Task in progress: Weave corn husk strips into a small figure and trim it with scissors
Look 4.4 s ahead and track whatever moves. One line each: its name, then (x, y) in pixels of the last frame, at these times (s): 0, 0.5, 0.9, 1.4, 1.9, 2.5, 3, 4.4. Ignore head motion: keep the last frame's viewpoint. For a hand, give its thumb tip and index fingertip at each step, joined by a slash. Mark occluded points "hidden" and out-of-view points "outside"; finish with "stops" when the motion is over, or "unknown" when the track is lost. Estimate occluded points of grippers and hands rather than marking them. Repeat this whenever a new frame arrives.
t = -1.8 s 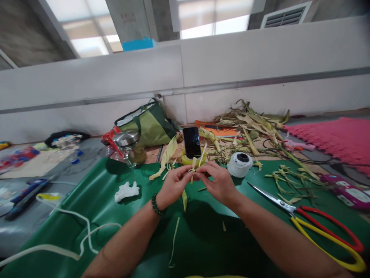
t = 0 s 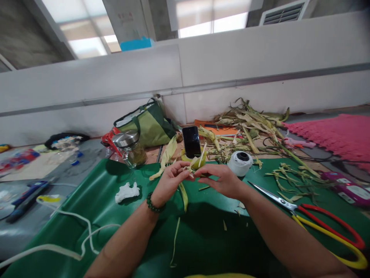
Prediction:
small woven corn husk figure: (191, 169) (195, 175) (195, 174) (194, 176) (193, 176) (192, 174) (188, 171) (196, 171)
left hand: (193, 171)/(193, 165) (199, 173)/(200, 172) (199, 176)/(202, 172) (199, 180)/(202, 169) (200, 182)/(203, 170) (199, 177)/(202, 172) (192, 172)/(192, 170) (199, 175)/(201, 171)
right hand: (198, 182)/(195, 179) (196, 175)/(196, 179) (197, 172)/(198, 176) (195, 173)/(198, 181) (196, 175)/(198, 183) (198, 172)/(197, 177) (201, 174)/(198, 175) (192, 177)/(200, 171)

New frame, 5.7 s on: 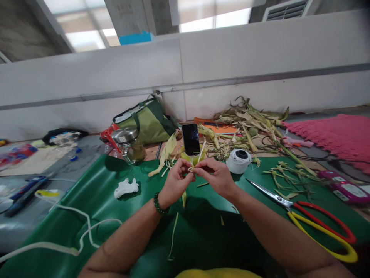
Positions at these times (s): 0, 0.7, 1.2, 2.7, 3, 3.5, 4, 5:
left hand: (200, 172)/(191, 169) (197, 175)/(194, 172) (196, 176)/(201, 170) (196, 166)/(193, 172) (198, 168)/(196, 170) (193, 164)/(190, 168) (192, 164)/(189, 171) (191, 164)/(188, 171)

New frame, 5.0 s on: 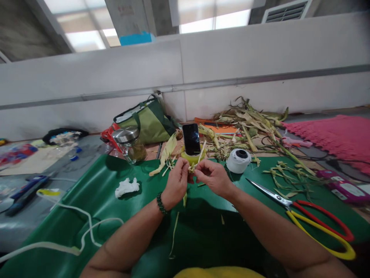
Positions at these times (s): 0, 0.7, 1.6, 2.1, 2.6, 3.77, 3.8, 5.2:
small woven corn husk figure: (192, 168) (194, 171) (197, 166) (200, 167) (193, 172) (195, 172) (195, 172) (190, 174)
left hand: (192, 163)/(189, 170) (193, 168)/(191, 175) (201, 169)/(196, 179) (199, 176)/(195, 187) (195, 167)/(192, 171) (202, 174)/(200, 175) (202, 174)/(199, 174) (200, 177)/(193, 177)
right hand: (193, 172)/(197, 175) (192, 175)/(194, 171) (195, 168)/(199, 166) (198, 169)/(201, 166) (191, 175)/(192, 173) (202, 164)/(207, 159) (202, 163)/(208, 158) (192, 179)/(200, 188)

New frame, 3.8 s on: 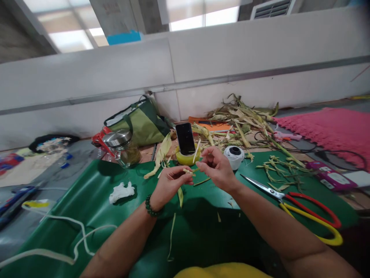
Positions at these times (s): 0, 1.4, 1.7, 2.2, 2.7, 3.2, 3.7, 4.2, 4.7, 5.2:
left hand: (196, 174)/(194, 175) (194, 177)/(188, 178) (191, 177)/(185, 176) (189, 170)/(189, 177) (192, 177)/(186, 189) (190, 171)/(183, 184) (188, 171)/(178, 183) (190, 168)/(189, 173) (188, 171)/(184, 181) (196, 182)/(190, 186)
right hand: (196, 163)/(202, 158) (187, 180)/(195, 188) (188, 177)/(197, 185) (189, 174)/(192, 171) (193, 178)/(194, 174) (187, 184)/(190, 173) (191, 175)/(192, 176) (190, 172)/(189, 171) (191, 179)/(193, 184) (188, 177)/(195, 181)

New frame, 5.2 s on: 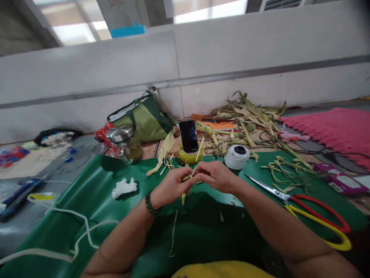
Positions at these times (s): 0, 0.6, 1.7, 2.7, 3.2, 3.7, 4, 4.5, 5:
small woven corn husk figure: (190, 176) (190, 181) (191, 180) (185, 168) (193, 180) (186, 184) (187, 183) (189, 170) (189, 172)
left hand: (199, 180)/(193, 185) (198, 187)/(193, 191) (197, 184)/(192, 193) (193, 171)/(194, 165) (200, 183)/(201, 188) (198, 195)/(191, 199) (194, 182)/(193, 192) (188, 166)/(193, 169) (196, 176)/(195, 181)
right hand: (191, 175)/(198, 179) (192, 181)/(204, 189) (193, 175)/(207, 188) (195, 162)/(201, 178) (192, 174)/(206, 184) (186, 185)/(200, 198) (189, 175)/(200, 190) (190, 170)/(193, 182) (191, 169)/(202, 184)

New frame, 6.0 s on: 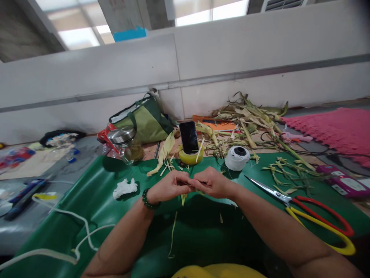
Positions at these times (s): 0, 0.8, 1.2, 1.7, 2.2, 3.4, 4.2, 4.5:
small woven corn husk figure: (189, 183) (187, 167) (190, 170) (189, 169) (191, 167) (192, 167) (190, 164) (190, 167)
left hand: (195, 189)/(196, 192) (195, 172)/(194, 173) (195, 174)/(194, 177) (195, 173)/(192, 176) (190, 169)/(193, 169) (191, 172)/(192, 175) (191, 162)/(194, 168) (191, 163)/(192, 176)
right hand: (190, 182)/(203, 191) (189, 167)/(194, 178) (192, 168)/(200, 179) (190, 169)/(197, 178) (193, 159)/(195, 170) (195, 159)/(192, 168) (194, 158)/(197, 170) (190, 169)/(194, 174)

